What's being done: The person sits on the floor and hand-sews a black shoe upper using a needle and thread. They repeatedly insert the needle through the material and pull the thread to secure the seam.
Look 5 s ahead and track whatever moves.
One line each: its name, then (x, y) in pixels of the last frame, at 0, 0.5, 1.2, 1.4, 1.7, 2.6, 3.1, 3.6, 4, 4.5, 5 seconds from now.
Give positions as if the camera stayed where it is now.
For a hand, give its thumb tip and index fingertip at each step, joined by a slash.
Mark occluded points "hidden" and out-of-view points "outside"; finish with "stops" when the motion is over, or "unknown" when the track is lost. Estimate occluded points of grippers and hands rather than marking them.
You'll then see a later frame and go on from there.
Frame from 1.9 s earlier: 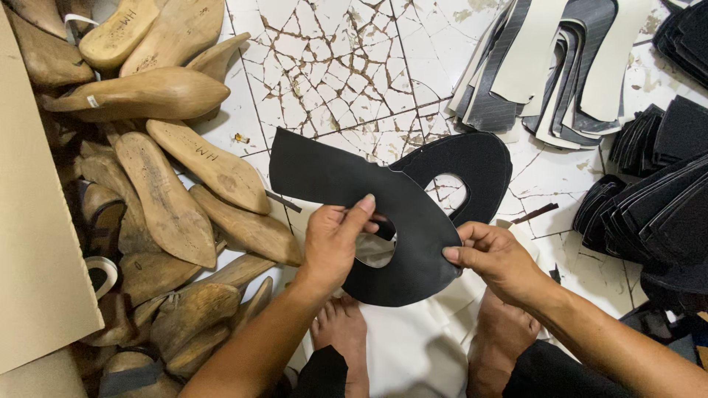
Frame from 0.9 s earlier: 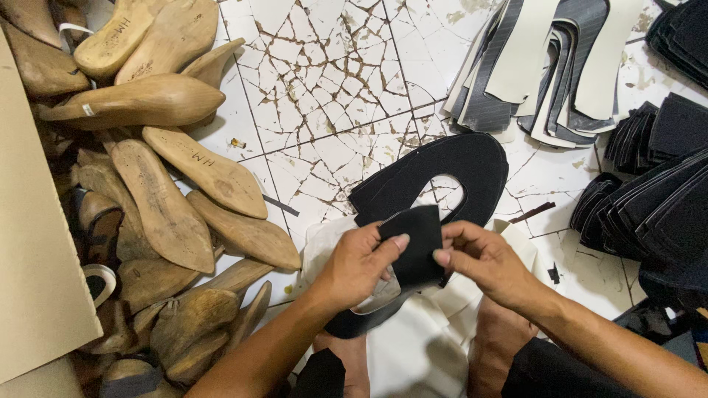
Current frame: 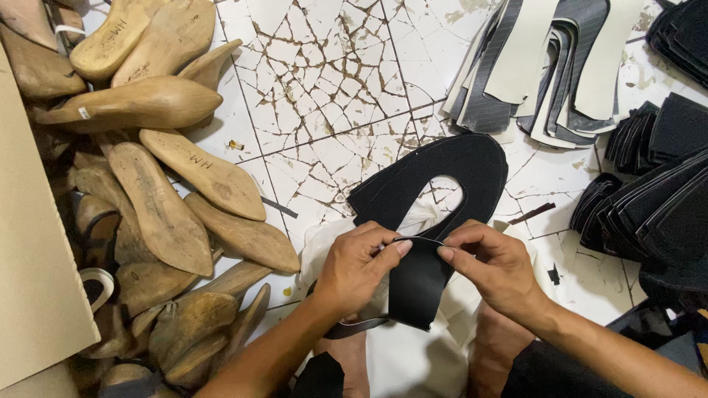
black leather shoe upper: (415, 279) (410, 258) (413, 290) (412, 294) (414, 295) (399, 248) stops
left hand: (404, 247)/(401, 244) (402, 247)/(413, 239) (414, 288)/(412, 284) (414, 291)/(411, 286) (418, 288)/(413, 280) (420, 278)/(423, 282) stops
right hand: (446, 254)/(445, 247) (439, 289)/(438, 277) (439, 289)/(431, 296) (436, 292)/(432, 298) (439, 290)/(437, 296) (435, 284)/(436, 279) stops

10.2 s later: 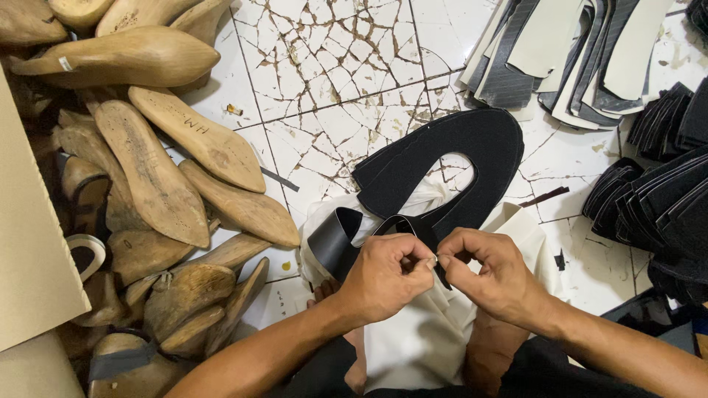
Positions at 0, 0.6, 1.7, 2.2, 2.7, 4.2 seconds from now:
right hand: (447, 264)/(443, 264) (445, 264)/(442, 267) (447, 270)/(442, 272) (447, 269)/(442, 266) (441, 269)/(442, 265) (453, 273)/(450, 277)

